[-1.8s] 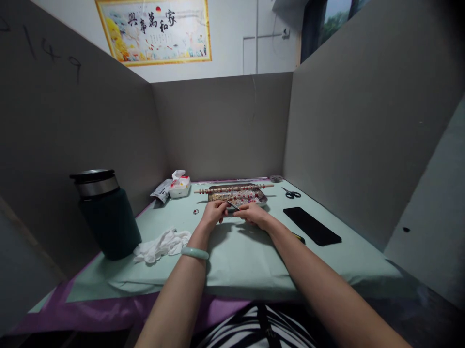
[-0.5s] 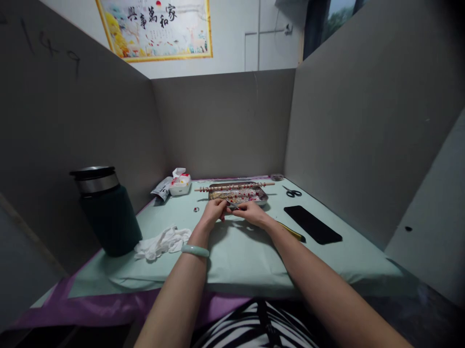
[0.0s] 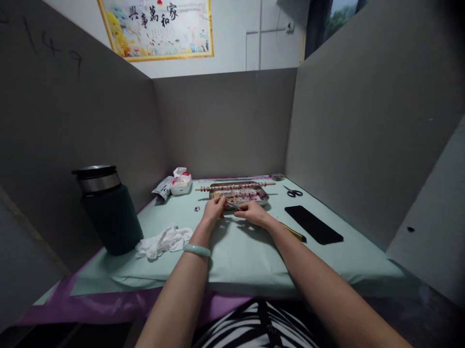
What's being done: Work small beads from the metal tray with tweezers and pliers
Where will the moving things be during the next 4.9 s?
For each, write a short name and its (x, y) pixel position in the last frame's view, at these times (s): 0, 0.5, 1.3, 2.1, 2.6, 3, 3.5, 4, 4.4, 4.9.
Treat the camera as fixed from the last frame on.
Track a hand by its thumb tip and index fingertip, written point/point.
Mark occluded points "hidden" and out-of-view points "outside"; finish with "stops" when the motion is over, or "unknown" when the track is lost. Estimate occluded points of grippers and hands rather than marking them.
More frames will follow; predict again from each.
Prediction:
small dark-handled pliers: (235, 207) (239, 201) (243, 196) (236, 205) stops
small red beaded ornament: (225, 203) (224, 198) (236, 203) (227, 200) stops
left hand: (227, 197)/(229, 203) (224, 194)/(223, 197) (239, 204)/(239, 209) (229, 197)/(228, 202) stops
right hand: (235, 214)/(240, 217) (236, 204)/(237, 208) (239, 201)/(240, 202) (234, 209)/(234, 213) (235, 210)/(237, 215) (239, 212)/(242, 217) (239, 214)/(243, 217) (236, 211)/(240, 215) stops

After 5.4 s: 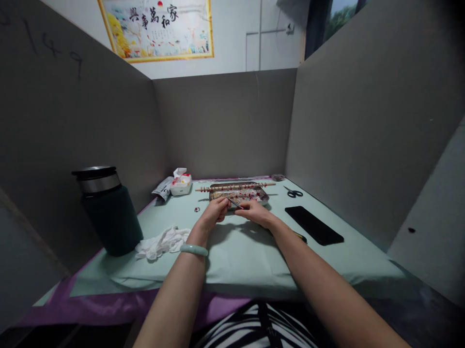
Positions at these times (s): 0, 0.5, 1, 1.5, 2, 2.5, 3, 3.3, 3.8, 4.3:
right hand: (236, 212)/(242, 216) (235, 212)/(240, 215) (236, 210)/(240, 214) (234, 211)/(238, 215) (237, 212)/(238, 214) (237, 211)/(238, 214) (235, 211)/(238, 214) (236, 211)/(237, 214) (235, 211)/(233, 212) (235, 212)/(237, 216)

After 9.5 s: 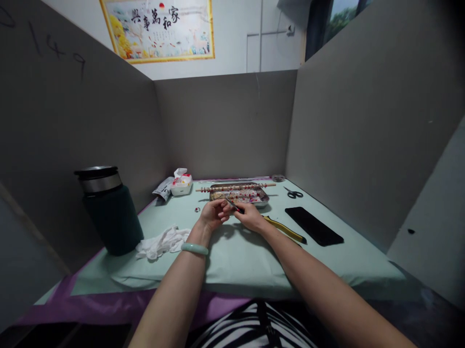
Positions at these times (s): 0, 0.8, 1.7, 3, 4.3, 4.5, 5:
left hand: (226, 202)/(221, 206) (229, 199)/(231, 205) (220, 194)/(218, 196) (228, 197)/(226, 200) (230, 198)/(230, 201) (229, 198)/(227, 202) (229, 199)/(225, 204)

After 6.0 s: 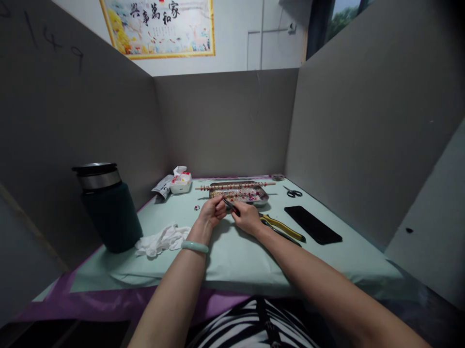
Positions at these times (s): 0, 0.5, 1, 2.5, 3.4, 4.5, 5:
left hand: (224, 194)/(217, 205) (227, 196)/(229, 194) (229, 197)/(229, 194) (230, 198)/(229, 201) stops

